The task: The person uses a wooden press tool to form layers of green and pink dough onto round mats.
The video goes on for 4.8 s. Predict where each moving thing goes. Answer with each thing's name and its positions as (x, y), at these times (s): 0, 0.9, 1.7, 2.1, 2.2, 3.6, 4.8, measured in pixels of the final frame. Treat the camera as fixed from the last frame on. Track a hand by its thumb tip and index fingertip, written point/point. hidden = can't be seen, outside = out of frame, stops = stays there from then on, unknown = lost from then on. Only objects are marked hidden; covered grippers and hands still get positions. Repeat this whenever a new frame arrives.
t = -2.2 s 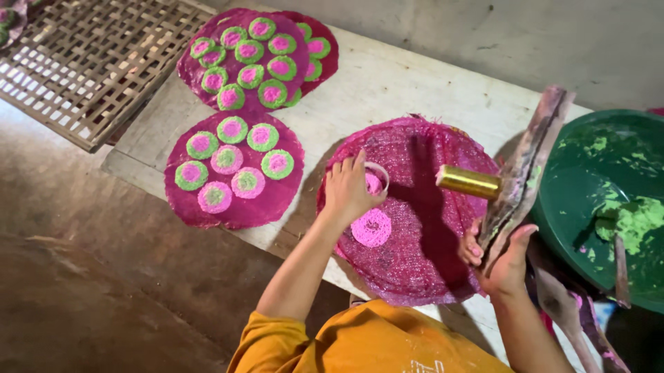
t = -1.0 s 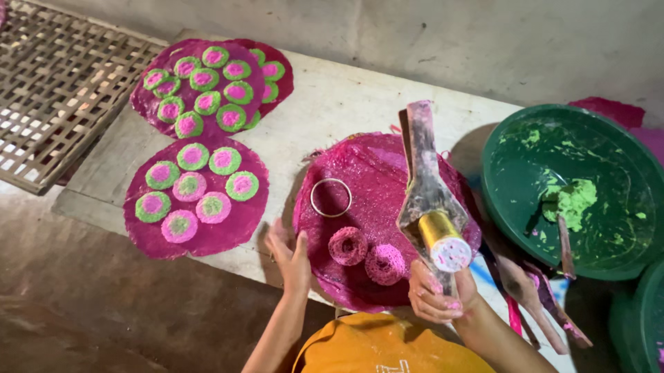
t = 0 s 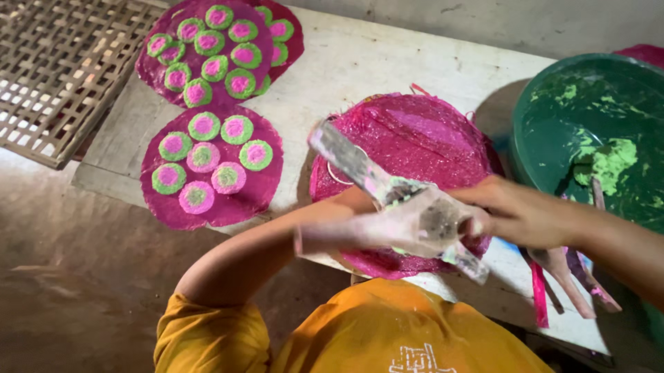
wooden dough press with brass nozzle: (410, 212) (390, 167) (422, 152) (437, 302) (440, 303) (402, 229) (388, 229)
left hand: (407, 243)/(424, 204) (339, 120)/(347, 137) (387, 197)/(368, 156) (409, 304)/(429, 282) (410, 308)/(433, 289) (388, 277)/(404, 254) (377, 275)/(391, 252)
right hand: (480, 233)/(459, 227) (421, 162)/(437, 190) (456, 184)/(449, 187) (488, 343)/(476, 271) (494, 350)/(480, 271) (479, 264)/(500, 291) (440, 268)/(446, 290)

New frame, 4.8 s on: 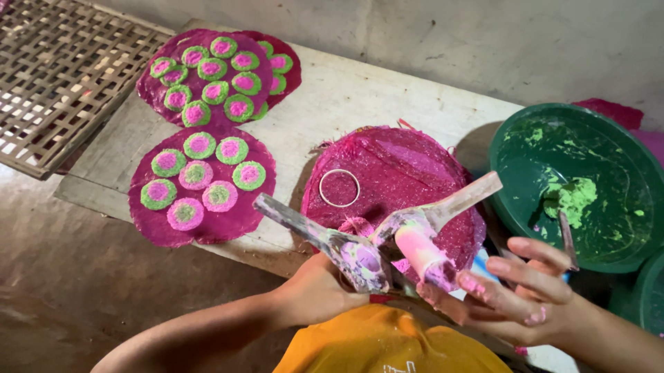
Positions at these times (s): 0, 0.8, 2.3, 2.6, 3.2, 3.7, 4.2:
wooden dough press with brass nozzle: (382, 249) (365, 216) (317, 194) (314, 179) (496, 177) (593, 229) (628, 250)
pink dough round: (356, 228) hidden (352, 238) (453, 216) outside outside hidden
left hand: (371, 294)/(385, 271) (359, 205)/(340, 173) (319, 189)/(308, 164) (331, 188)/(328, 172) (498, 191)/(538, 173) (595, 246)/(622, 236) (636, 263)/outside
right hand: (433, 285)/(441, 304) (500, 254)/(500, 234) (362, 244)/(359, 229) (476, 208)/(454, 193) unknown

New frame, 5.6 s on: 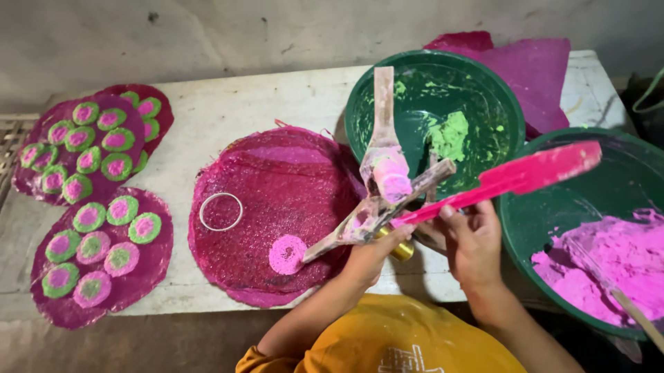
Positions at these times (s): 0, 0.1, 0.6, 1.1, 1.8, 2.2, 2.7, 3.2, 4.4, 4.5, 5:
wooden dough press with brass nozzle: (376, 205) (374, 203) (347, 199) (392, 206) (402, 202) (395, 200) (410, 195) (343, 154) (395, 206) (397, 206) (369, 193)
pink plastic spatula: (503, 183) (499, 201) (567, 208) (476, 239) (460, 235) (477, 243) (465, 217) (450, 259) (415, 275) stops
left hand: (407, 230)/(404, 216) (404, 226)/(401, 216) (376, 217)/(368, 200) (396, 202)/(379, 174) (399, 195)/(389, 171) (405, 199)/(394, 188) (414, 183)/(407, 156) (366, 180)/(360, 153) (412, 239)/(414, 221) (417, 238)/(419, 225) (381, 227)/(378, 211)
right hand: (449, 211)/(455, 198) (445, 216)/(449, 206) (535, 212)/(561, 197) (421, 232)/(421, 224) (425, 229)/(417, 216) (452, 236)/(430, 225) (435, 225)/(424, 213) (446, 271)/(451, 261) (431, 258)/(417, 231) (439, 257)/(424, 229) (480, 308)/(481, 290)

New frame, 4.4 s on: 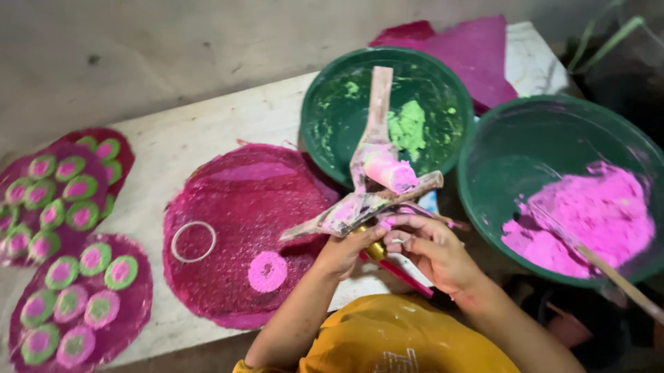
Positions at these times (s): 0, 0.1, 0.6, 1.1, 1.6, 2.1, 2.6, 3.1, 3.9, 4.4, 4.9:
wooden dough press with brass nozzle: (363, 199) (366, 198) (339, 190) (380, 186) (487, 219) (509, 214) (483, 180) (376, 223) (199, 243) (164, 245) (171, 248)
wooden spatula coated in pink dough: (589, 257) (589, 257) (589, 257) (596, 249) (608, 230) (585, 260) (649, 223) (410, 231) (248, 228) (203, 213) (216, 237)
scoop of pink dough: hidden hidden hidden hidden hidden hidden (554, 191) (386, 231) (204, 245) (142, 258) (162, 255)
left hand: (383, 229)/(384, 210) (389, 227)/(391, 213) (355, 221)/(350, 206) (402, 216)/(398, 209) (527, 231)/(517, 214) (547, 223)/(523, 197) (517, 200)/(500, 148) (393, 224)/(384, 200) (219, 237)/(187, 210) (175, 240)/(136, 212) (183, 243)/(185, 233)
right hand: (402, 245)/(387, 220) (410, 242)/(393, 217) (467, 287)/(467, 269) (572, 278)/(564, 262) (626, 242)/(621, 229) (626, 278)/(605, 269) outside/(645, 223) (438, 246)/(428, 236) (277, 239)/(271, 231) (223, 225)/(221, 209) (243, 241)/(234, 232)

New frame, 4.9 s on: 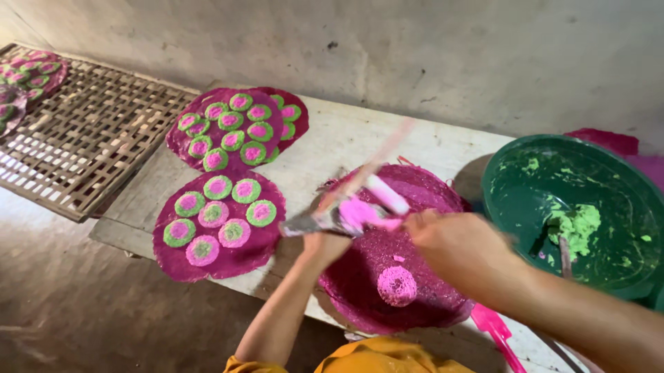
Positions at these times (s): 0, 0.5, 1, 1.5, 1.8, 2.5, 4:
wooden dough press with brass nozzle: (345, 210) (334, 186) (343, 185) (317, 193) (389, 221) (427, 303) (489, 282)
white plastic ring mold: (348, 216) (348, 216) (348, 216) (348, 216) (348, 216) (348, 216) (353, 242)
wooden spatula coated in pink dough: (403, 224) (392, 251) (425, 238) (563, 262) hidden hidden hidden
scoop of pink dough: (356, 213) (342, 190) (342, 187) (313, 198) hidden hidden hidden
left hand: (360, 212)/(361, 205) (340, 195)/(332, 170) (346, 202)/(334, 178) (334, 209)/(326, 189) (388, 250)/(390, 230) (432, 332)/(436, 297) (346, 253)/(348, 245)
right hand: (438, 241)/(429, 228) (402, 264)/(396, 244) (433, 254)/(429, 237) (569, 301)/(576, 269) unknown

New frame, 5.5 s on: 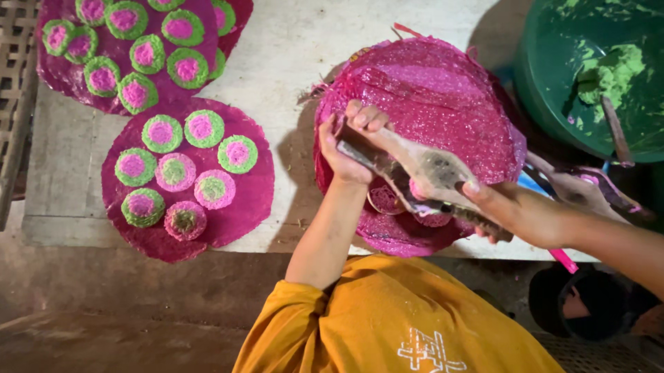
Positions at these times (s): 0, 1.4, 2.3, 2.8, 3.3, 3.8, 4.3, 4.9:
wooden dough press with brass nozzle: (425, 176) (572, 165) (393, 131) (387, 131) (369, 139) (421, 84) (563, 150) (527, 281)
white plastic ring mold: (387, 196) (395, 189) (362, 158) (362, 158) (362, 158) (362, 158) (375, 145) (434, 127)
left hand: (327, 115)/(348, 117) (395, 218)/(393, 148) (270, 71)/(310, 81) (283, 85)/(310, 97) (266, 82)/(294, 99) (335, 97)/(340, 73) (378, 170)/(366, 104) (506, 278)/(506, 256)
right hand: (464, 185)/(478, 231) (645, 215)/(543, 194) (436, 127)/(444, 173) (421, 132)/(448, 161) (407, 140)/(422, 163) (469, 106)/(455, 124) (603, 212)/(525, 202) (606, 364)/(643, 307)

